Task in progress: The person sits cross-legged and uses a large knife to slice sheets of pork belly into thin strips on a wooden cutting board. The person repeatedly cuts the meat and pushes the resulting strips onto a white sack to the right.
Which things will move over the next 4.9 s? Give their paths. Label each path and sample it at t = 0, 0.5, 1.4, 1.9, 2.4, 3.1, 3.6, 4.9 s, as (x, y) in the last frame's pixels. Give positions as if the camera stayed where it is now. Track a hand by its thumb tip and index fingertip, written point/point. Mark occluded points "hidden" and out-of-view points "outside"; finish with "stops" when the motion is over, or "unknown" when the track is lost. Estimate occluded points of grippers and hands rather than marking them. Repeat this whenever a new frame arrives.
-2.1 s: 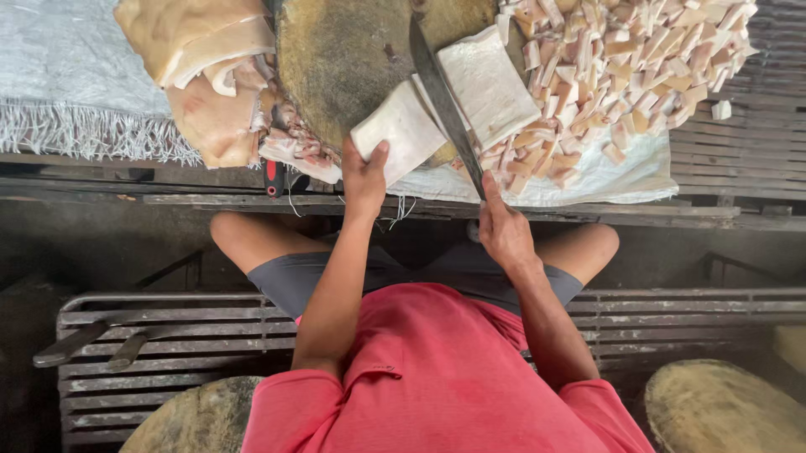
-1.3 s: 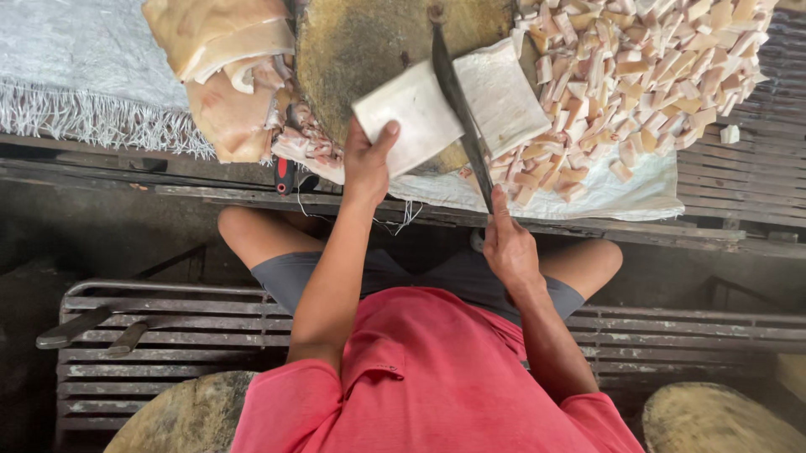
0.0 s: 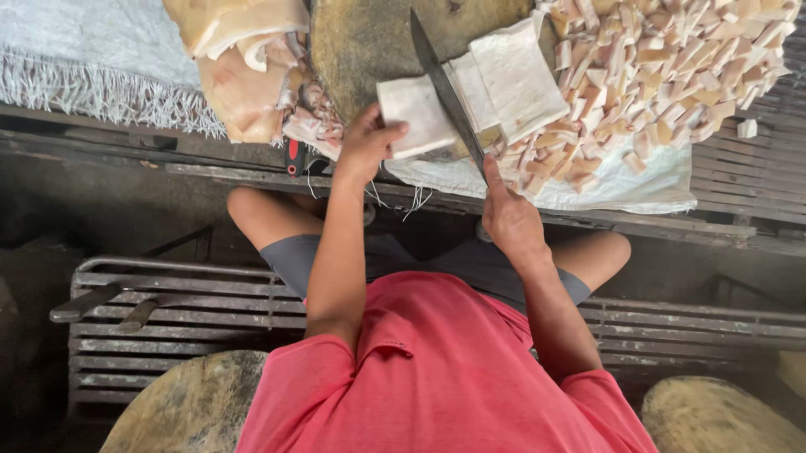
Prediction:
large knife: (451, 103) (453, 85) (448, 110) (443, 98) (523, 131) (554, 147) (566, 137) (476, 104)
white pork belly sheet: (418, 115) (420, 107) (429, 113) (425, 95) (457, 83) (479, 89) outside hidden
white pork belly sheet: (519, 79) (519, 79) (519, 79) (519, 79) (519, 79) (519, 79) (519, 79) (451, 114)
left hand: (405, 126)/(400, 110) (411, 121)/(404, 102) (408, 132)/(380, 104) (432, 113)/(424, 107) (476, 107)/(451, 100) (487, 119)/(455, 59) outside (430, 135)/(415, 125)
right hand: (491, 197)/(493, 157) (481, 175)/(484, 135) (477, 210)/(482, 171) (462, 182)/(472, 139) (532, 223)/(548, 188) (544, 225)/(568, 189) (546, 218)/(573, 183) (494, 206)/(502, 169)

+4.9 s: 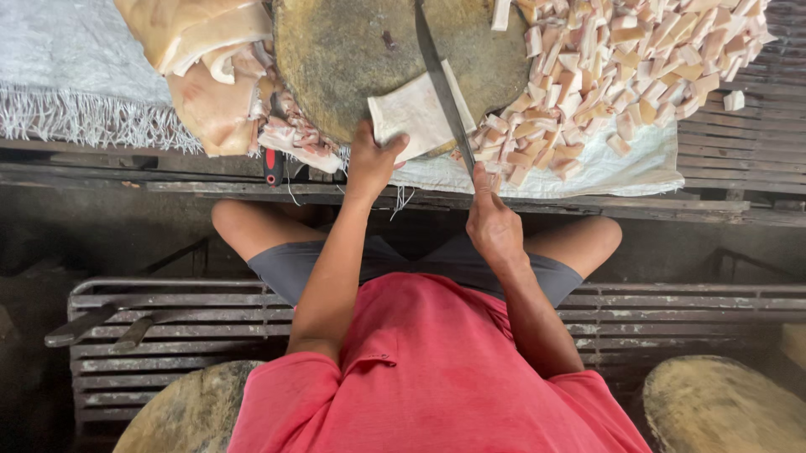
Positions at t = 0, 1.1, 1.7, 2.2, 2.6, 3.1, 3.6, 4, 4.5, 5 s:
large knife: (447, 101) (451, 91) (428, 109) (420, 88) (449, 92) (445, 116) (422, 109) (674, 183) (429, 104) (467, 104)
white pork belly sheet: (419, 113) (419, 112) (408, 118) (402, 118) (398, 121) (390, 123) (408, 115) (412, 107) (415, 116) (392, 133)
left hand: (405, 135)/(390, 126) (397, 127)/(387, 126) (390, 130)/(385, 121) (390, 131)/(384, 120) (390, 130)/(383, 127) (380, 132)/(376, 127) (409, 127)/(389, 120) (410, 131)/(390, 121) (421, 132)/(409, 128) (394, 143)/(393, 140)
right hand: (475, 201)/(480, 164) (481, 201)/(490, 166) (469, 207)/(470, 164) (462, 182)/(459, 142) (481, 191)/(489, 150) (482, 205)/(486, 168) (460, 203)/(462, 166) (560, 202)/(615, 188) (460, 186)/(465, 142) (491, 210)/(507, 173)

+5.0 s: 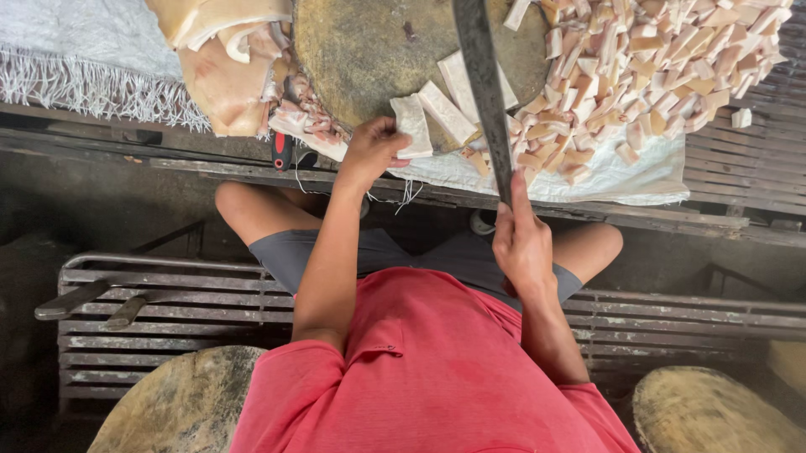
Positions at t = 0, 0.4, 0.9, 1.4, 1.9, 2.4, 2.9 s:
large knife: (489, 101) (446, 120) (519, 111) (477, 128) (487, 142) (502, 123) (446, 132)
white pork belly sheet: (411, 126) (401, 132) (448, 122) (432, 90) (423, 104) hidden hidden
left hand: (409, 137)/(408, 133) (393, 138)/(397, 131) (459, 135)/(421, 93) (471, 96)/(401, 91) (432, 104)/(418, 88) outside (281, 138)/(259, 117)
right hand: (504, 209)/(524, 173) (476, 211)/(485, 171) (546, 202)/(553, 164) (524, 223)/(524, 189) (497, 216)/(508, 176) (501, 197)/(520, 154) (461, 213)/(446, 193)

